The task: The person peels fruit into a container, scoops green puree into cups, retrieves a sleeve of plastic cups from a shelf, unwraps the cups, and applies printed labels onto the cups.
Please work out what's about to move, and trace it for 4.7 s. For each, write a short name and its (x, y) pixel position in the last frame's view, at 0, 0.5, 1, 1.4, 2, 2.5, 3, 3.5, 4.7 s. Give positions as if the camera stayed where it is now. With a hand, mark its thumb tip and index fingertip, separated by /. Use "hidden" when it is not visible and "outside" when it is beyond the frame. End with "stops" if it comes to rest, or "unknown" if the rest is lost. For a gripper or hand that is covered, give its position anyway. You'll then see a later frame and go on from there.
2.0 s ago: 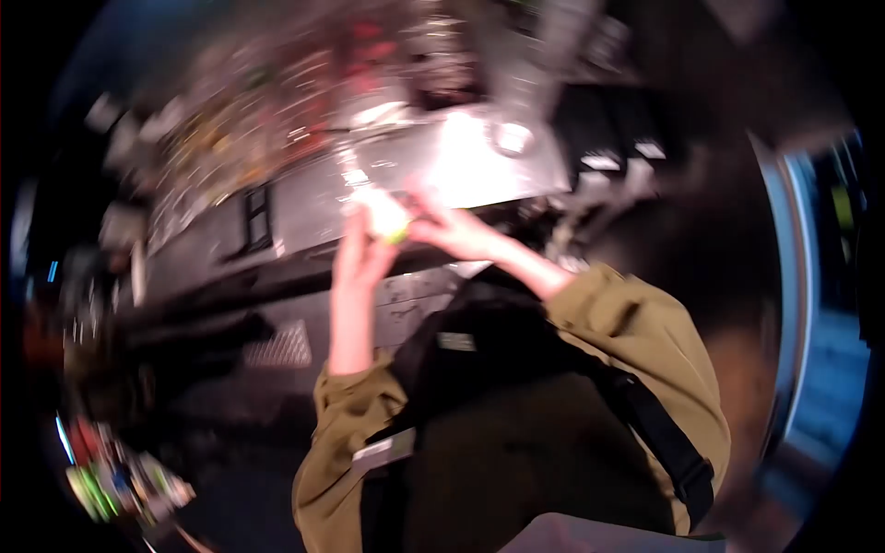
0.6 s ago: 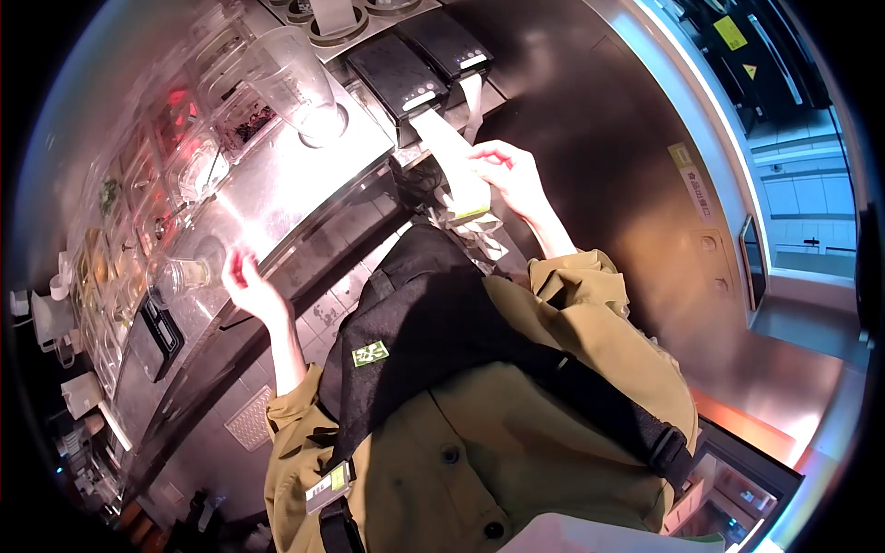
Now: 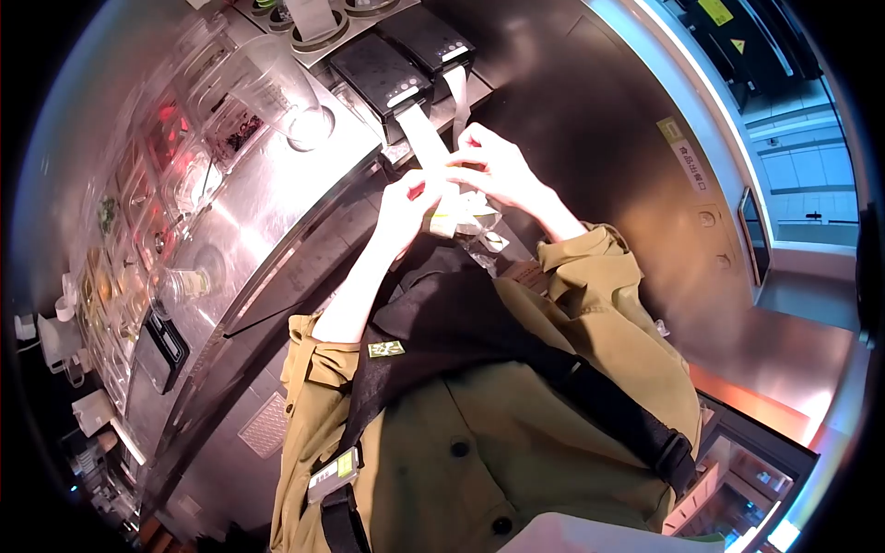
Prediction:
white label backing strip: (430, 155) (429, 152) (437, 171) (427, 151) (439, 147) (429, 149) (451, 160) (503, 171) (431, 117)
white and green printed label: hidden (425, 139) (397, 81) (352, 200) (369, 209) (366, 237) (379, 209) (386, 204) outside
white and green printed label: hidden hidden hidden hidden (442, 152) (370, 158) (425, 138) (420, 115) outside
white and green printed label: hidden hidden hidden hidden hidden hidden (463, 187) (633, 36) outside
left hand: (442, 189)/(445, 176) (442, 187)/(449, 165) (430, 160)/(443, 150) (405, 163)/(422, 150) (441, 189)/(444, 173) (431, 209)/(416, 154) (436, 228)/(457, 160) (413, 188)/(432, 150) unknown
right hand: (455, 173)/(453, 162) (445, 158)/(448, 153) (415, 112)/(414, 102) (439, 186)/(435, 158) (464, 132)/(460, 134) (440, 175)/(425, 147) (464, 183)/(472, 168) (673, 41)/(679, 32) outside

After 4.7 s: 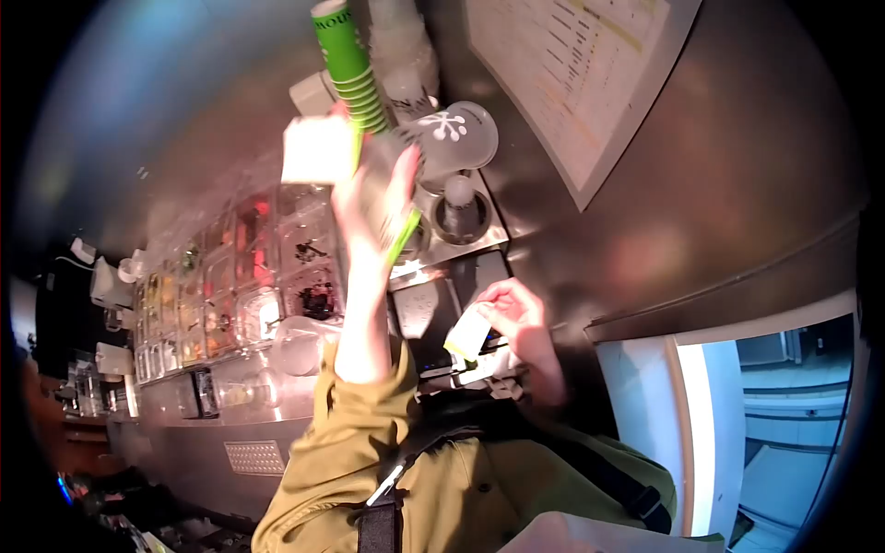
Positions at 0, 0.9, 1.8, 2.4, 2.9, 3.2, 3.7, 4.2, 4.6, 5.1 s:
white and green printed label: (401, 238) hidden (273, 487) (298, 483) (393, 366) (471, 204) (464, 185) (412, 366) (378, 452) (397, 452)
white and green printed label: (321, 149) hidden (238, 472) (264, 459) (432, 417) (513, 370) (498, 316) (500, 308) (368, 381) (426, 370)
white and green printed label: (470, 332) (199, 497) hidden hidden hidden hidden hidden hidden hidden hidden
frosted plastic cup with logo: (433, 147) (175, 432) (272, 381) stops
frosted plastic cup with logo: hidden hidden hidden hidden (371, 308) (458, 216) (456, 195) (430, 242) (344, 356) (429, 369)
left hand: (420, 157)/(361, 112) (221, 451)/(233, 439) (261, 462)/(230, 455) (294, 463)/(291, 453) (429, 356)/(430, 340) (477, 195)/(451, 174) (469, 166)/(447, 159) (431, 304)/(377, 280) (389, 390)/(347, 414) (426, 432)/(385, 393)
right hand: (481, 308)/(485, 297) (196, 490)/(170, 482) (283, 401)/(282, 367) (268, 462)/(262, 450) (450, 438)/(465, 408) (521, 396)/(533, 370) (511, 338)/(513, 314) (513, 303)/(511, 288) (383, 369)/(400, 348) (426, 372)/(429, 341)

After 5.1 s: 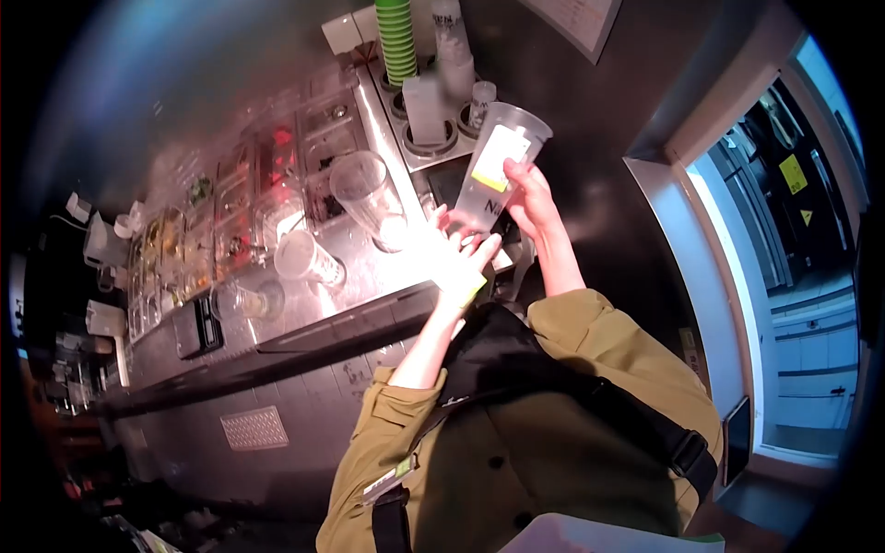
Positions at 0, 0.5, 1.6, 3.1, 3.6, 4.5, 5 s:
white and green printed label: (460, 282) (455, 291) (558, 144) (254, 298) (349, 370) hidden hidden
white and green printed label: (501, 158) (470, 197) hidden hidden hidden hidden (170, 354)
frosted plastic cup with logo: (498, 169) (477, 177) (477, 177) (477, 177) (477, 177) (331, 262) (168, 345)
frosted plastic cup with logo: (481, 105) (481, 105) (484, 113) (268, 262) (344, 342) (321, 351) (203, 416)
left hand: (495, 242)/(448, 213) (490, 264)/(484, 252) (496, 97)/(487, 84) (306, 351)/(242, 337) (324, 357)/(317, 314) (338, 359)/(299, 353) (208, 425)/(187, 439)
right hand: (497, 166)/(494, 150) (481, 208)/(511, 181) (578, 160)/(576, 144) (256, 323)/(264, 227) (432, 229)/(483, 195) (332, 302)/(344, 238) (168, 362)/(164, 332)

